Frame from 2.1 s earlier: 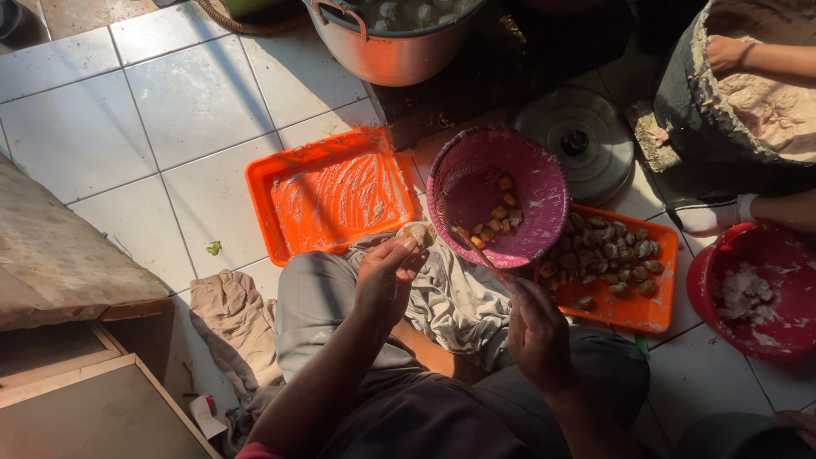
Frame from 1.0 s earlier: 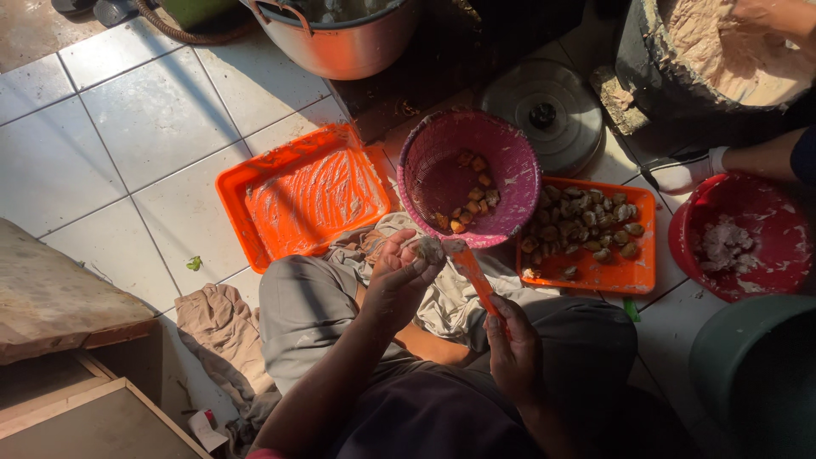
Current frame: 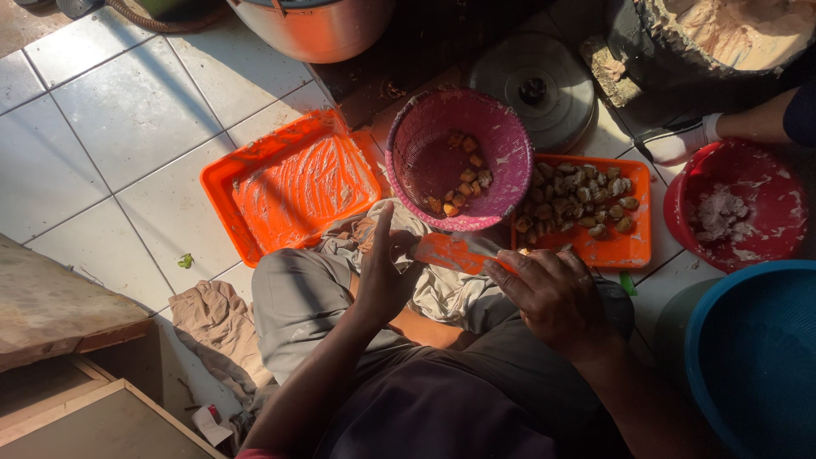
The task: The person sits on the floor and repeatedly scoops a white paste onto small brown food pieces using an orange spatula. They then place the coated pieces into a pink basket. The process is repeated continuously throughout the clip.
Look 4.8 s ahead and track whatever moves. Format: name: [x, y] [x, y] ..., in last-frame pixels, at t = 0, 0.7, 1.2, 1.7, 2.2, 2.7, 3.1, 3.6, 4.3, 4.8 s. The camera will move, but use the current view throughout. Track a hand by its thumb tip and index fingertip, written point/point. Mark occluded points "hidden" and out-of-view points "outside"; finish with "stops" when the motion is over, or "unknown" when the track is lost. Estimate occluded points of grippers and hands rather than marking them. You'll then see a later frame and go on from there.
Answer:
orange spatula: [464, 258] [477, 265] [474, 274] [493, 276] [642, 283] [589, 247] [561, 239] [611, 239] [595, 227] [496, 225]
small brown food piece: [404, 246] [432, 241] [425, 232] [429, 237] [481, 262] [501, 230] hidden hidden hidden hidden
left hand: [427, 260]/[390, 206] [433, 263]/[419, 226] [426, 250]/[409, 223] [431, 250]/[426, 230] [485, 267]/[487, 258] [506, 242]/[512, 228] [449, 259]/[453, 232] [235, 205]/[219, 193] [437, 206]/[427, 205] [431, 206]/[438, 218]
right hand: [520, 281]/[496, 263] [501, 295]/[494, 276] [502, 316]/[498, 290] [518, 308]/[513, 291] [605, 300]/[616, 289] [559, 270]/[569, 259] [544, 260]/[547, 254] [583, 261]/[585, 250] [574, 250]/[572, 239] [477, 247]/[486, 233]

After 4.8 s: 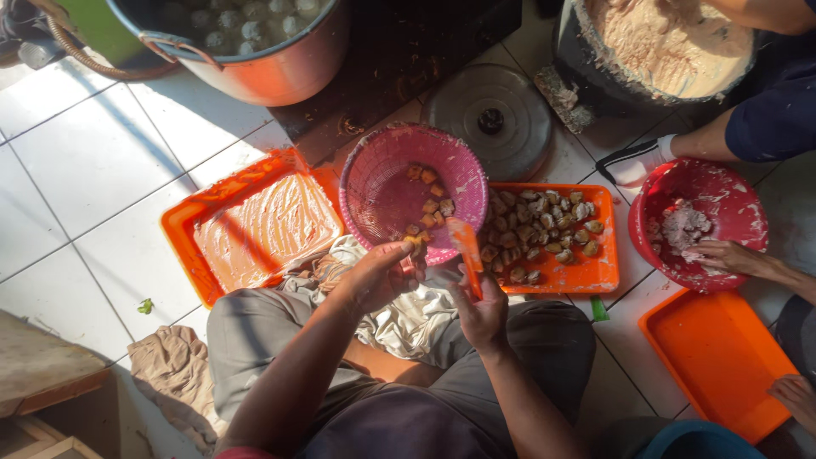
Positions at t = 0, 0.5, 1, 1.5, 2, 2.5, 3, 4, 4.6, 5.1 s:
orange spatula: [471, 261] [366, 275] [310, 260] [293, 209] [284, 162] [313, 235] [308, 224] [306, 245] [307, 261] [323, 265]
small brown food piece: [413, 244] [365, 291] [311, 296] [255, 300] [228, 323] [205, 312] [191, 324] [211, 280] [274, 257] [297, 255]
left hand: [404, 247]/[412, 258] [365, 308]/[356, 291] [305, 300]/[311, 293] [252, 309]/[256, 305] [225, 334]/[229, 328] [200, 321]/[204, 315] [186, 332]/[190, 322] [210, 286]/[210, 277] [270, 265]/[272, 261] [291, 262]/[292, 258]
right hand: [452, 284]/[461, 269] [367, 295]/[373, 284] [322, 292]/[320, 292] [318, 223]/[308, 210] [291, 164]/[295, 163] [324, 227]/[327, 229] [321, 214]/[323, 216] [332, 260]/[324, 250] [333, 287]/[325, 275] [345, 294]/[342, 275]

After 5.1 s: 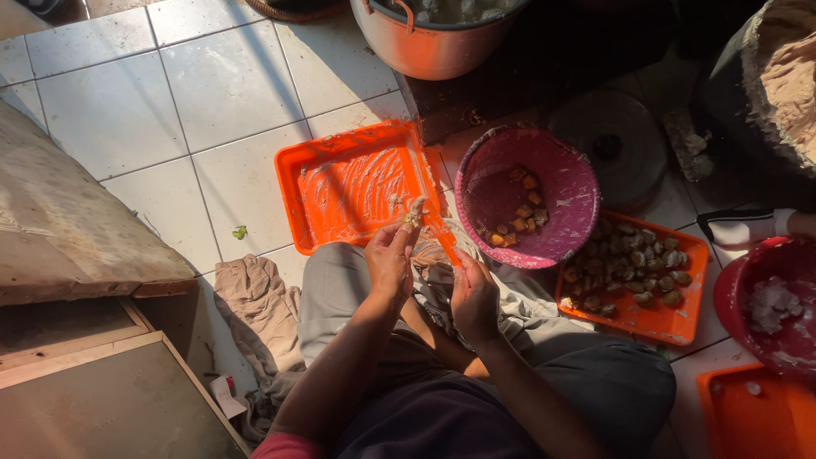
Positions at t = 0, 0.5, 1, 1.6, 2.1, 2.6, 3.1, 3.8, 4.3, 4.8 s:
orange spatula: [442, 236] [440, 249] [506, 261] [512, 287] [552, 308] [536, 292] [541, 299] [583, 289] [656, 271] [695, 266]
small brown food piece: [412, 221] [421, 214] [446, 246] [465, 264] [489, 244] [519, 253] [520, 263] [540, 296] [612, 283] [666, 278]
left hand: [405, 226]/[405, 223] [415, 223]/[419, 217] [432, 247]/[443, 245] [448, 262]/[459, 258] [481, 249]/[481, 238] [516, 263]/[506, 232] [518, 277]/[508, 234] [530, 302]/[530, 262] [532, 295]/[534, 249] [399, 254]/[383, 219]
right hand: [458, 269]/[459, 250] [456, 298]/[453, 272] [534, 290]/[523, 268] [556, 325]/[541, 306] [560, 351]/[550, 326] [543, 345]/[526, 324] [551, 354]/[570, 321] [546, 306]/[564, 310] [615, 288]/[618, 300] [665, 276]/[674, 281]

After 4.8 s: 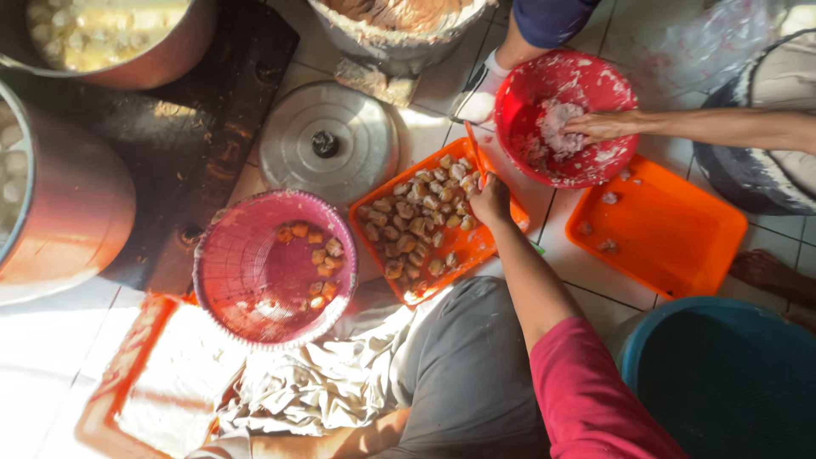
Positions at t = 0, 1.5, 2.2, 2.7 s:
orange spatula: [477, 158] [378, 241] [393, 247] [398, 247]
left hand: [252, 415]/[213, 403] outside [124, 436]/[107, 442] [337, 278]/[333, 270]
right hand: [468, 186]/[478, 182] [368, 279]/[389, 281] [369, 277]/[376, 282] [369, 265]/[368, 278]

